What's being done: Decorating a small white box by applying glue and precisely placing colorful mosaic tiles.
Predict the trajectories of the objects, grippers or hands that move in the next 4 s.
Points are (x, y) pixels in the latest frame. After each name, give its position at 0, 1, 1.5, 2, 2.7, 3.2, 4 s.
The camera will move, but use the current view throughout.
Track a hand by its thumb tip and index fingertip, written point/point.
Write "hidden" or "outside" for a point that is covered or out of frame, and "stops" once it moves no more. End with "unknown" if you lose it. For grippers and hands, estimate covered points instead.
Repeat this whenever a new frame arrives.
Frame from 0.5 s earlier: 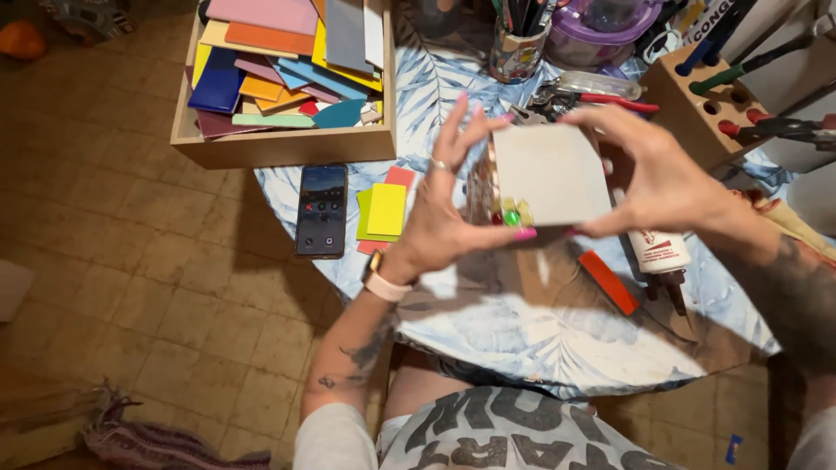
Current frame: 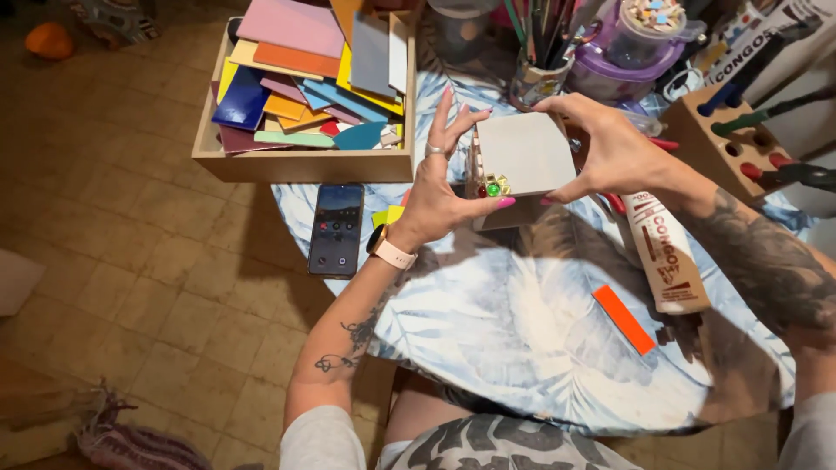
small white box with mosaic tiles: (521, 164) (521, 161) (527, 162) (596, 180) (548, 157) (525, 154) (525, 155)
left hand: (510, 199)/(446, 93) (510, 192)/(452, 86) (518, 189)/(469, 88) (607, 233)/(575, 133) (556, 207)/(484, 76) (518, 184)/(454, 72) (517, 183)/(470, 82)
right hand: (550, 199)/(535, 113) (550, 194)/(535, 112) (557, 194)/(542, 110) (617, 229)/(611, 120) (581, 201)/(569, 102) (560, 182)/(545, 102) (557, 185)/(542, 105)

